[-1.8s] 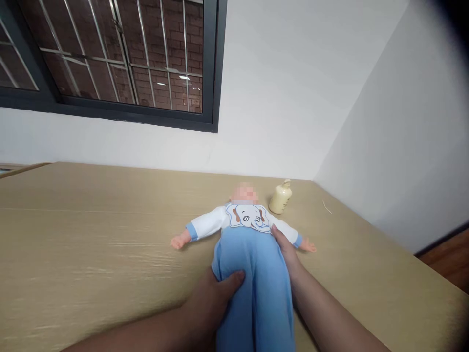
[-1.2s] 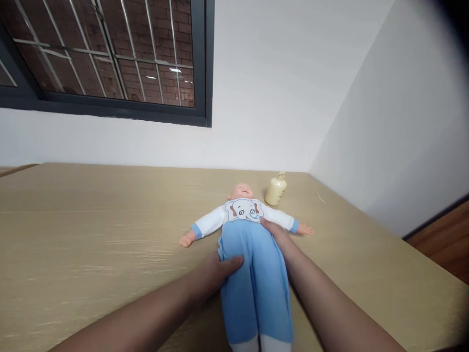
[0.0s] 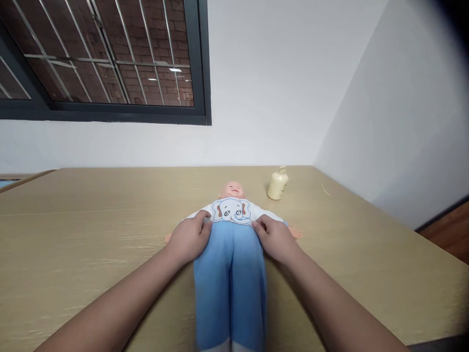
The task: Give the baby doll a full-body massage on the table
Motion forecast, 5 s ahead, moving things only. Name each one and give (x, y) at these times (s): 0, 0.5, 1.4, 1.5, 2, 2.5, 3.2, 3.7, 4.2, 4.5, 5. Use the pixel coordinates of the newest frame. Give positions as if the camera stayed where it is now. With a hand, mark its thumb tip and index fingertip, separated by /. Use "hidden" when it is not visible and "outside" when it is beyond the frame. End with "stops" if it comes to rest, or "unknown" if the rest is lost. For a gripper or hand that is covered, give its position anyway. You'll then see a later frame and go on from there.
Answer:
left hand: (212, 220)/(211, 220) (219, 233)/(220, 217) (208, 238)/(215, 218) (208, 240)/(215, 219) (209, 215)/(207, 215) (221, 177)/(221, 181) (220, 188)/(222, 190) (225, 192)/(223, 189) (224, 194)/(223, 191) stops
right hand: (254, 222)/(258, 232) (248, 231)/(250, 213) (254, 229)/(251, 217) (253, 230)/(250, 217) (254, 225)/(252, 223) (241, 184)/(240, 187) (232, 188)/(228, 187) (234, 190)/(231, 187) (234, 190)/(238, 198) (229, 187)/(228, 194) (229, 193)/(227, 191)

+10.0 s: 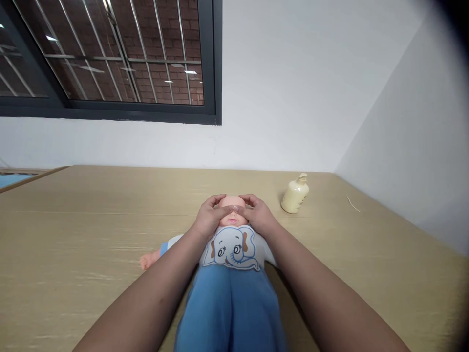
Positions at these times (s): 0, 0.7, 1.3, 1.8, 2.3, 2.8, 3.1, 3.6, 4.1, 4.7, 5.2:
left hand: (235, 207)/(227, 197) (225, 206)/(225, 197) (230, 205)/(225, 198) (225, 205)/(226, 197) (235, 221)/(233, 198) (233, 220)/(232, 202) (232, 220)/(232, 201) (225, 209)/(227, 199) (232, 218)/(231, 201) stops
right hand: (235, 208)/(239, 198) (242, 211)/(238, 198) (238, 205)/(238, 200) (242, 212)/(238, 197) (233, 228)/(242, 194) (230, 223)/(234, 202) (232, 223)/(234, 201) (241, 206)/(239, 196) (233, 220)/(233, 203) (236, 213)/(234, 199) (232, 219)/(232, 200)

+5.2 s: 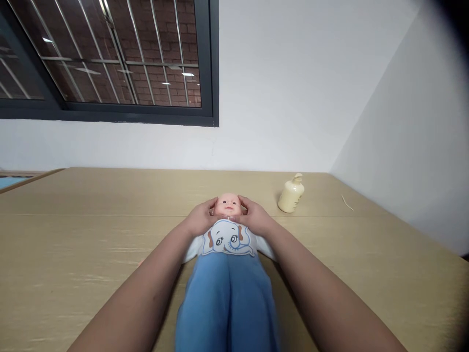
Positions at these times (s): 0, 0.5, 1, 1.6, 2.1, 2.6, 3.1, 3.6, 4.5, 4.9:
left hand: (230, 215)/(229, 201) (224, 207)/(228, 200) (230, 215)/(229, 201) (229, 213)/(228, 201) (230, 217)/(224, 201) (222, 218)/(228, 200) (231, 217)/(225, 201) (221, 204)/(226, 201) (222, 208)/(226, 201) (220, 201)/(226, 201)
right hand: (230, 219)/(230, 200) (237, 205)/(234, 198) (231, 218)/(232, 200) (232, 212)/(232, 198) (230, 220)/(233, 198) (240, 208)/(233, 198) (229, 219)/(234, 198) (239, 204)/(233, 199) (236, 210)/(231, 200) (239, 202)/(235, 197)

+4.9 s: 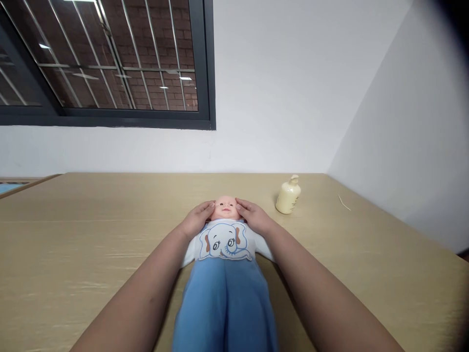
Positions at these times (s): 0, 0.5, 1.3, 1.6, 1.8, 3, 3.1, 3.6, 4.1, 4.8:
left hand: (217, 204)/(223, 204) (212, 200)/(215, 206) (264, 169)/(270, 182) (275, 166)/(281, 178) (271, 166)/(279, 177) (189, 188)/(220, 185) (185, 187)/(215, 185) (183, 190)/(214, 189) (169, 186)/(202, 184) (171, 188)/(206, 186)
right hand: (236, 205)/(232, 199) (240, 203)/(238, 200) (286, 193)/(287, 172) (288, 190)/(291, 170) (288, 191)/(291, 171) (179, 266)/(194, 210) (185, 257)/(201, 208) (175, 279)/(192, 211) (165, 310)/(181, 221) (165, 316)/(184, 219)

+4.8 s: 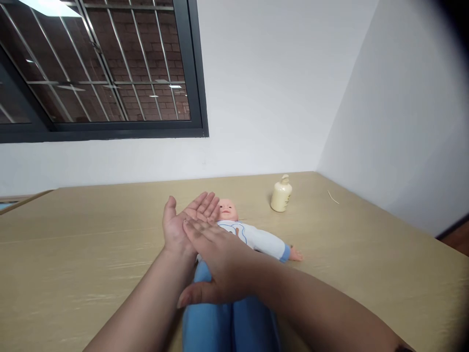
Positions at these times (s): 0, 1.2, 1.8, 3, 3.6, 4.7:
left hand: (171, 196)/(203, 191) (165, 192)/(196, 188) (201, 199)/(210, 203) (217, 240)/(221, 228) (238, 280)/(248, 244) (216, 235)/(224, 227)
right hand: (175, 310)/(186, 223) (168, 322)/(181, 228) (223, 226)/(209, 223) (242, 240)/(234, 225) (243, 240)/(233, 226) (238, 261)/(225, 236)

